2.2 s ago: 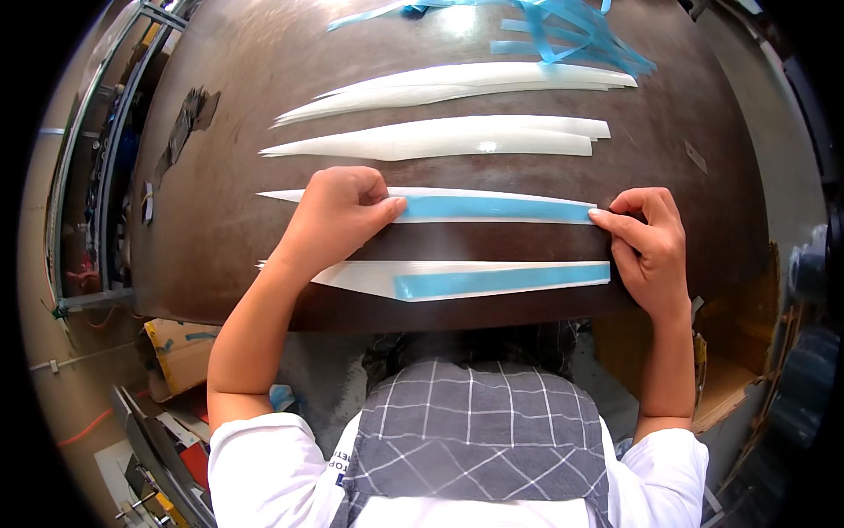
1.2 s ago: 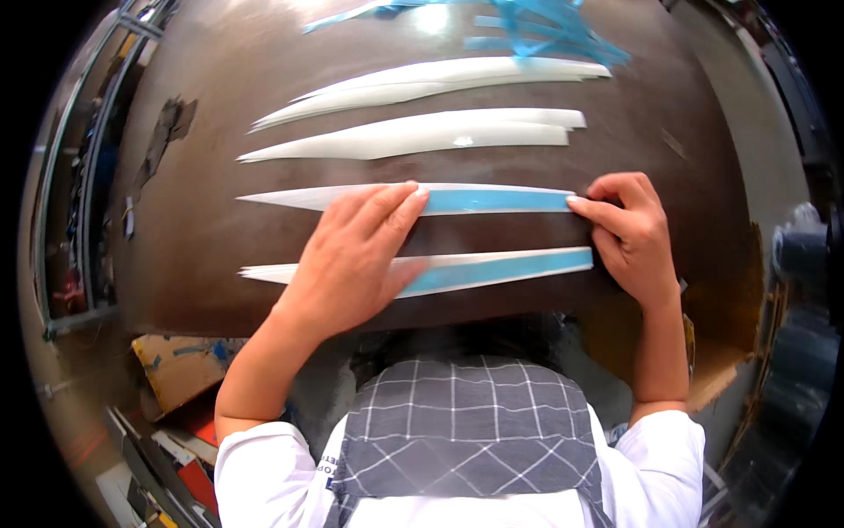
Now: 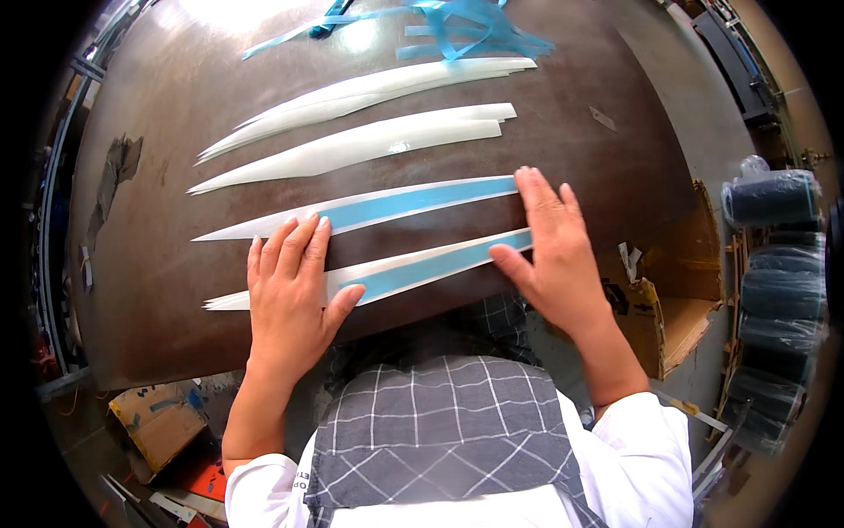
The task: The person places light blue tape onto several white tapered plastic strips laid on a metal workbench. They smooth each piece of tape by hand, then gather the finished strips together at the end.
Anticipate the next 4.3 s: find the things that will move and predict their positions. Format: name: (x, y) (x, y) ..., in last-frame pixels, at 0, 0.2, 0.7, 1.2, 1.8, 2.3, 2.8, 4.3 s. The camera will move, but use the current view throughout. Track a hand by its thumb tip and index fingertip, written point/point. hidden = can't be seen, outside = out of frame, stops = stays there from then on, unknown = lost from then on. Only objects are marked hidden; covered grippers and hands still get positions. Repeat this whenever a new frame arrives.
white tapered plastic strip: (363, 210) (363, 210) (363, 210) (342, 212) (344, 223) (371, 280) stops
light blue tape piece: (415, 199) (415, 199) (415, 199) (408, 200) (402, 214) (440, 267) stops
white tapered plastic strip: hidden hidden hidden hidden hidden hidden (357, 147) (364, 223)
left hand: (356, 286)/(322, 223) (355, 285)/(319, 221) (355, 282)/(322, 220) (304, 250)/(285, 198) (277, 244)/(277, 237) (306, 282)/(315, 237) (321, 159)/(324, 138) (340, 224)/(346, 198)
right hand: (487, 252)/(524, 172) (410, 279)/(436, 189) (486, 239)/(526, 178) (483, 193)/(485, 169) (490, 206)/(496, 196) (500, 210)/(504, 182) (480, 126)/(479, 118) (486, 196)/(491, 189)

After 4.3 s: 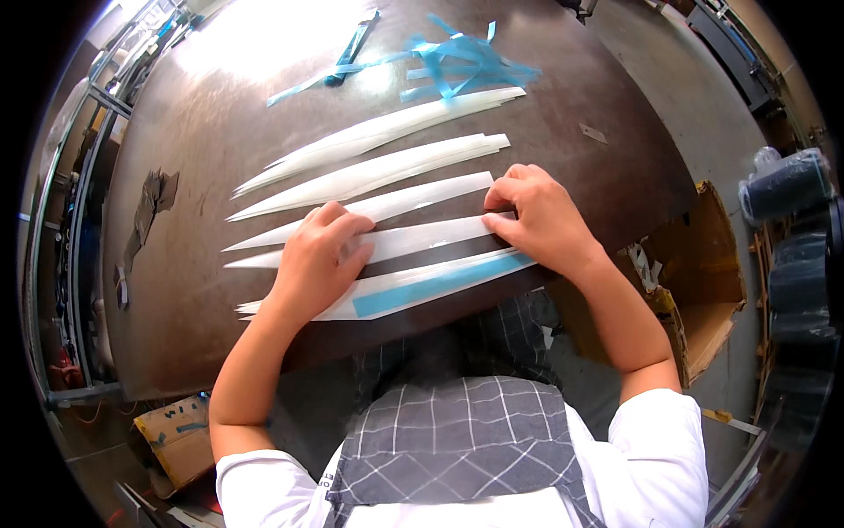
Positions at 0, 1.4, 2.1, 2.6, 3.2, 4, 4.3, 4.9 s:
light blue tape piece: hidden (445, 135) (360, 250) (475, 229) (474, 232) (449, 238) (430, 244) (431, 246)
left hand: (362, 249)/(367, 226) (388, 97)/(436, 121) (401, 179)/(416, 179) (487, 226)/(472, 242) (477, 228)/(466, 242) (449, 243)/(430, 255) (357, 255)/(341, 276) (352, 261)/(339, 279)
right hand: (490, 216)/(494, 209) (461, 127)/(434, 105) (423, 323)/(400, 300) (549, 211)/(539, 202) (541, 220)/(532, 212) (531, 234)/(510, 222) stops

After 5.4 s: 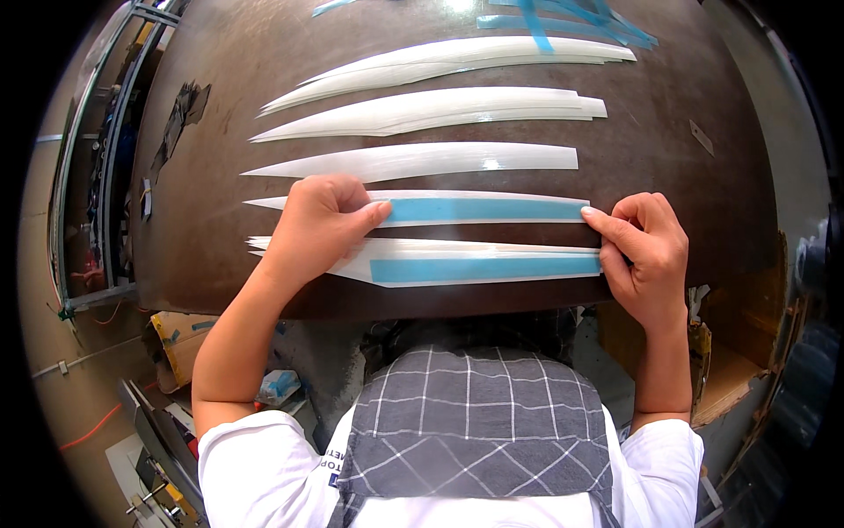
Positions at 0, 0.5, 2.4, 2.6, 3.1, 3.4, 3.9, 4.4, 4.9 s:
light blue tape piece: hidden hidden (560, 76) (476, 107) (435, 145) (542, 156) (550, 157) (553, 156) (543, 159)
left hand: (386, 210)/(362, 224) (431, 293)/(423, 213) (525, 45)/(529, 64) (457, 47)/(457, 72) (424, 139)/(402, 147) (519, 153)/(499, 164) (535, 154)/(514, 167) stops
right hand: (610, 233)/(592, 214) (602, 240)/(590, 212) (691, 27)/(668, 9) unknown

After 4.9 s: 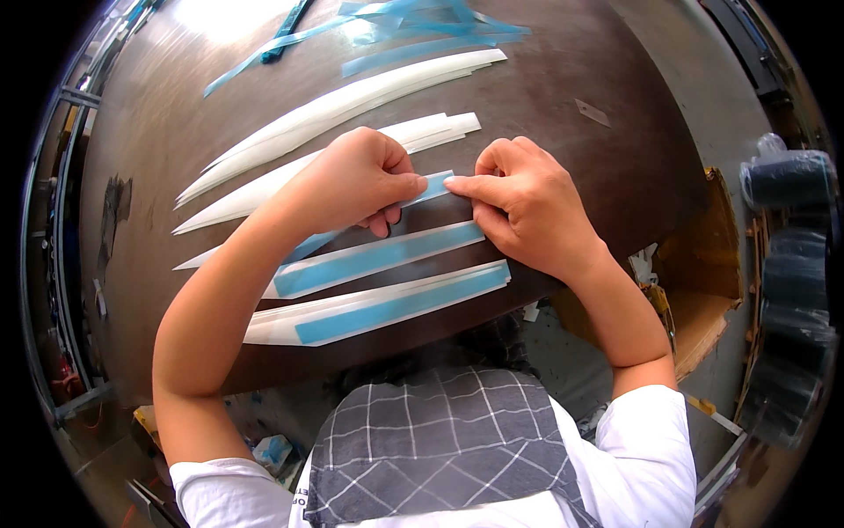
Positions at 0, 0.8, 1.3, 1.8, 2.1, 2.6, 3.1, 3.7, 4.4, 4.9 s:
white tapered plastic strip: (204, 259) (204, 259) (204, 259) (204, 259) (204, 259) (204, 259) (204, 259) (301, 221) (297, 227) (297, 227)
light blue tape piece: (415, 194) (354, 213) (351, 212) (343, 215) (357, 205) (357, 205) (357, 205) (417, 182) (301, 229) (301, 229)
left hand: (424, 183)/(400, 202) (291, 233)/(274, 254) (294, 231)/(276, 251) (280, 254)/(271, 222) (339, 285)/(314, 220) (333, 279)/(308, 217) (332, 284)/(301, 222) (412, 235)/(418, 191) (426, 237)/(434, 190) (350, 222)/(365, 179)
right hand: (484, 197)/(457, 185) (490, 194)/(467, 185) (492, 193)/(468, 183) (493, 192)/(471, 181) (409, 243)/(381, 201) (436, 247)/(450, 170) (444, 235)/(468, 157) (478, 169)/(479, 155) (469, 221)/(452, 173) (475, 199)/(479, 144)

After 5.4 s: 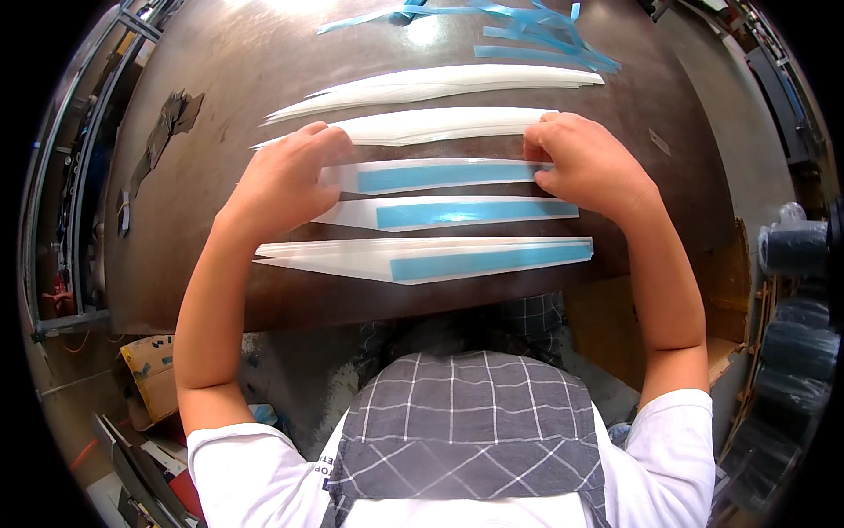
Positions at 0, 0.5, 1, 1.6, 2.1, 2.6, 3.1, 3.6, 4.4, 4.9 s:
white tapered plastic strip: (400, 176) (418, 223) (432, 216) stops
light blue tape piece: (456, 174) (481, 221) (500, 219) stops
white tapered plastic strip: hidden hidden (437, 116) (439, 157) (389, 161) stops
light blue tape piece: (350, 21) (350, 21) (350, 21) (350, 21) (379, 20) (380, 15) (539, 121) (489, 141) (495, 160) (491, 163)
left hand: (326, 182)/(338, 158) (345, 227)/(342, 211) (367, 126)/(370, 105) (392, 141)/(396, 127) (380, 19)/(383, 4) (388, 12)/(391, 9) (517, 64)/(531, 71) (524, 124)/(518, 143) (529, 168)/(513, 178) (526, 170)/(512, 179)
right hand: (549, 170)/(543, 157) (570, 219)/(572, 200) (541, 113)/(543, 100) (565, 165)/(566, 154) (566, 124)/(568, 123) (557, 123)/(556, 118) (500, 147)/(507, 171) (539, 191)/(555, 200) (597, 166)/(601, 181) (596, 173)/(593, 174)

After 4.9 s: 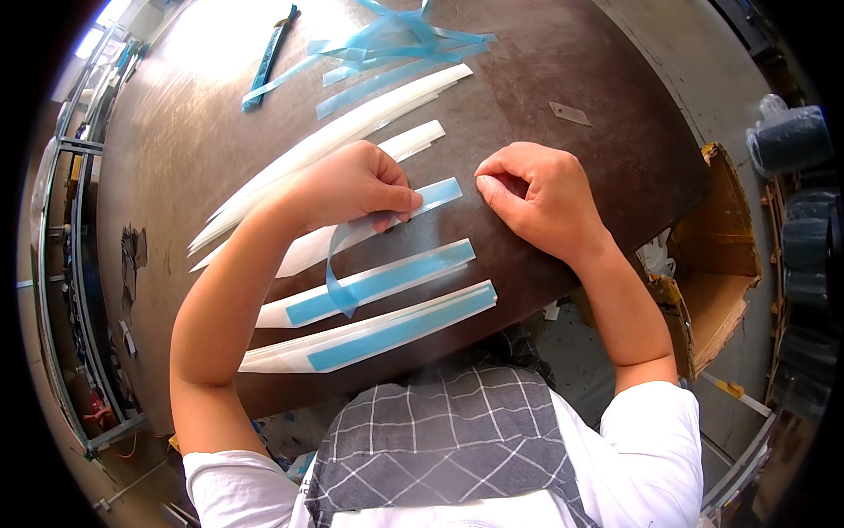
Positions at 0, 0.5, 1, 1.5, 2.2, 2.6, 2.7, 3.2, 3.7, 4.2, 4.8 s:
light blue tape piece: (352, 230) (417, 225) (361, 260) (355, 266) (418, 228) (401, 241) (396, 257) (396, 255) (416, 204) (427, 197) (428, 198)
left hand: (414, 201)/(403, 216) (424, 232)/(410, 244) (368, 242)/(362, 250) (401, 260)/(392, 212) (429, 203)/(427, 217) (400, 231)/(396, 229) (400, 237)/(396, 240) (394, 248)/(394, 240) (416, 208)/(404, 212) (424, 192)/(412, 212) (422, 195)/(409, 213)
right hand: (483, 179)/(486, 177) (456, 194)/(460, 204) (479, 217)/(479, 220) (479, 215)/(478, 218) (469, 186)/(460, 206) (470, 215)/(470, 220) (471, 218)/(476, 221) (456, 233)/(455, 239) (492, 173)/(499, 163) (488, 174)/(493, 171) (486, 185)/(487, 182)

